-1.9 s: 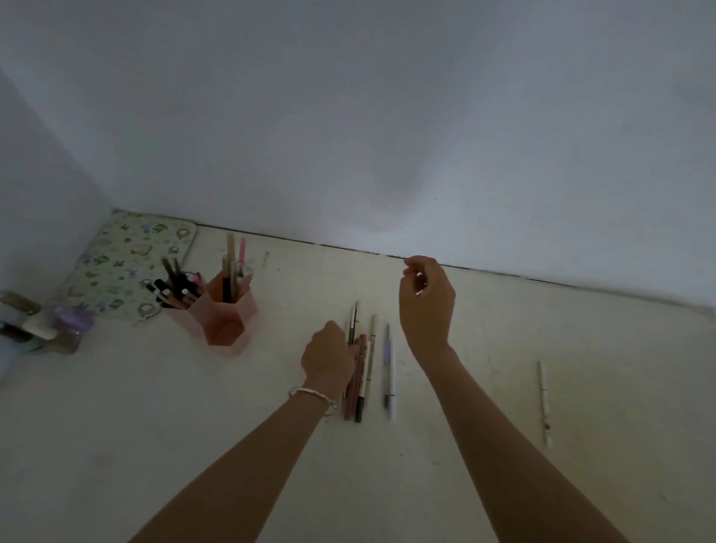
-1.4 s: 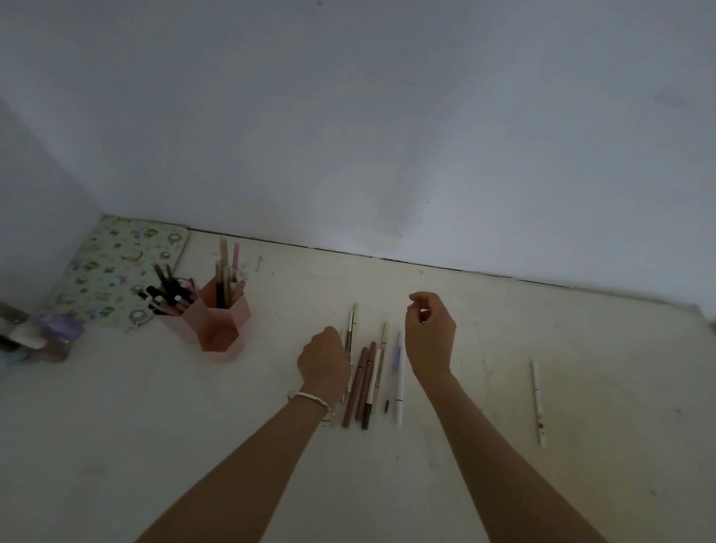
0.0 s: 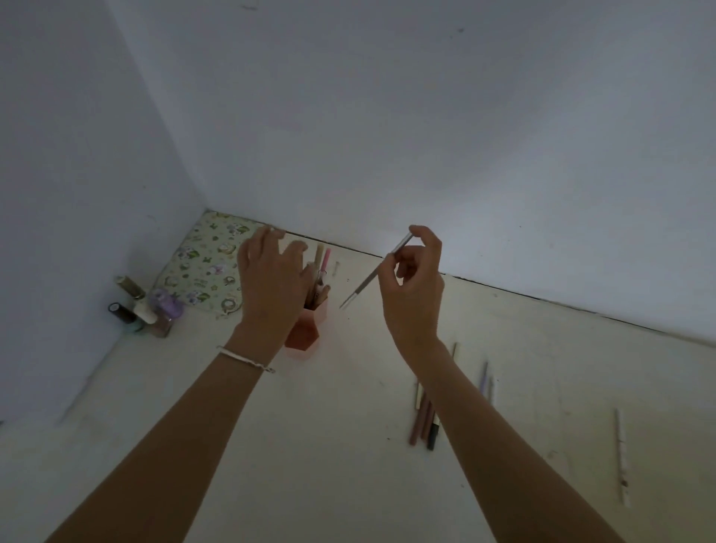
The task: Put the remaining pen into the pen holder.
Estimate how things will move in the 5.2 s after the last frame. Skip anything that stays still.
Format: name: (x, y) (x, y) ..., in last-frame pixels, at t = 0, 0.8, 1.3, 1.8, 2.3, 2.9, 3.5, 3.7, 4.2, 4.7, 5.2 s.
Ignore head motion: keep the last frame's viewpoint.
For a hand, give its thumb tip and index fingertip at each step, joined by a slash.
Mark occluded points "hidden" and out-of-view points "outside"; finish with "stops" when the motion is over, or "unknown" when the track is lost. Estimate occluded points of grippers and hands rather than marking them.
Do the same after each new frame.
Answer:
slim gold pen: (418, 394) (418, 394) (474, 324) (396, 253) hidden hidden hidden hidden hidden hidden hidden
slim cream pen: (453, 354) (453, 354) (453, 354) (474, 345) (396, 280) hidden hidden hidden hidden hidden hidden
reddish-brown pen: (420, 416) (420, 416) (420, 416) (420, 416) (420, 416) (420, 416) (428, 363) (422, 342) (284, 239) hidden hidden
white pen with black cap: (434, 428) (434, 428) (434, 428) (434, 428) (434, 428) (434, 428) (434, 428) (468, 439) (446, 276) (363, 258) (312, 297)
left hand: (302, 258)/(298, 245) (406, 334)/(403, 322) (421, 314)/(416, 271) (343, 241)/(328, 190) (283, 255)/(271, 234) (371, 305)/(376, 290) (426, 364)/(420, 340) (420, 322)/(418, 287) (286, 246)/(277, 215) (263, 245)/(263, 212) (334, 321)/(331, 316)
right hand: (391, 258)/(410, 229) (472, 282)/(469, 253) (488, 334)/(484, 318) (483, 307)/(484, 300) (414, 241)/(415, 225) (438, 273)/(435, 238) (499, 363)/(492, 347) (474, 382)/(470, 375) (455, 271)/(453, 265) (386, 240)/(397, 224) (357, 286)/(351, 270)

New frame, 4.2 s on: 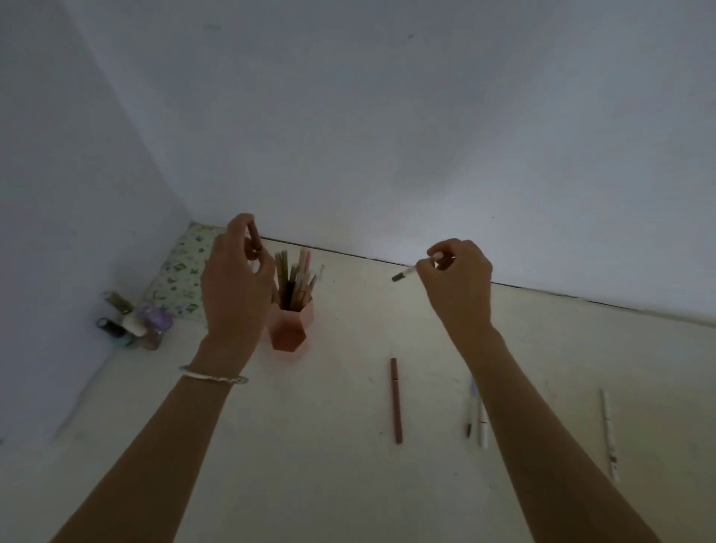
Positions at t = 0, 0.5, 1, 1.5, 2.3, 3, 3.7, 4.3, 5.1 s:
second reddish-brown pen: (396, 400) (396, 400) (396, 400) (390, 335) (271, 232) hidden hidden hidden hidden
white pen with black cap: (418, 268) (338, 255) (294, 298) (294, 298) (294, 298) hidden hidden hidden hidden
white pen: (483, 421) (483, 421) (483, 421) (483, 421) (457, 284) (307, 247) hidden hidden hidden
lilac and clear pen: (471, 405) (471, 405) (471, 405) (471, 405) (471, 405) (471, 405) (471, 405) (392, 326) (281, 214)
white patterned pen: (610, 434) (610, 434) (610, 434) (610, 434) (610, 434) (610, 434) (610, 434) (614, 412) (398, 243)
left hand: (264, 250)/(253, 221) (241, 250)/(239, 218) (316, 319)/(313, 315) (394, 327)/(392, 290) (278, 241)/(246, 197) (230, 236)/(227, 215) (481, 346)/(488, 324) (487, 378)/(497, 347) (284, 229)/(256, 180)
right hand: (429, 263)/(426, 257) (357, 237)/(365, 220) (337, 285)/(330, 270) (478, 325)/(473, 311) (461, 277)/(472, 244) (317, 246)/(321, 221) (524, 327)/(520, 305) (621, 421)/(619, 396) (400, 246)/(418, 197)

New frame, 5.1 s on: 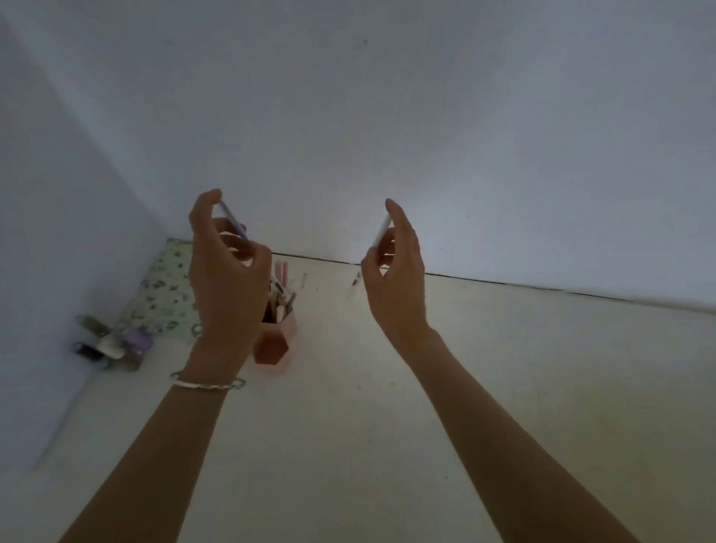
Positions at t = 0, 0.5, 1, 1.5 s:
lilac and clear pen: (239, 230) (252, 319) stops
white patterned pen: (373, 249) (317, 251) (285, 270) hidden
left hand: (253, 243)/(219, 195) (233, 279)/(233, 274) (211, 276)/(219, 262) (205, 281)/(211, 261)
right hand: (373, 252)/(388, 202) (316, 252)/(325, 204) (293, 261)/(291, 230) (279, 283)/(266, 253)

